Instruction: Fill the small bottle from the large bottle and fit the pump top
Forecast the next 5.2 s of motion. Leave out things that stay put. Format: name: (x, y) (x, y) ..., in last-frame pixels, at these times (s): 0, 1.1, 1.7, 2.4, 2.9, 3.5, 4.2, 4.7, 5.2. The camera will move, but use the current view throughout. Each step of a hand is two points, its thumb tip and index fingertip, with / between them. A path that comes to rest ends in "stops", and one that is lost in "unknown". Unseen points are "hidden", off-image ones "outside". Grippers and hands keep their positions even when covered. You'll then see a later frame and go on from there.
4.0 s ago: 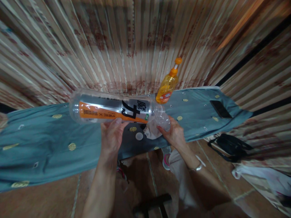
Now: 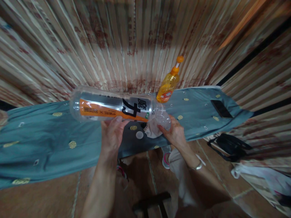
left hand: (123, 116)/(118, 117) (122, 115)/(118, 114) (123, 115)/(117, 118) (122, 115)/(118, 114) (122, 114)/(119, 113) (122, 115)/(119, 112) (120, 115)/(113, 122) (121, 116)/(118, 113) (122, 116)/(118, 113)

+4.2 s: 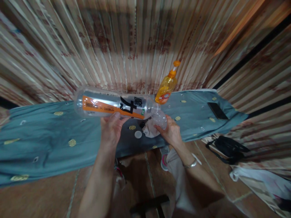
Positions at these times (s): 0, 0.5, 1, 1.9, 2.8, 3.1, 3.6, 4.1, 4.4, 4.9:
left hand: (120, 112)/(113, 119) (121, 113)/(117, 111) (122, 113)/(118, 111) (121, 112)/(117, 113) (121, 110)/(115, 110) (122, 110)/(116, 109) (123, 110)/(119, 109) (124, 109)/(119, 107) stops

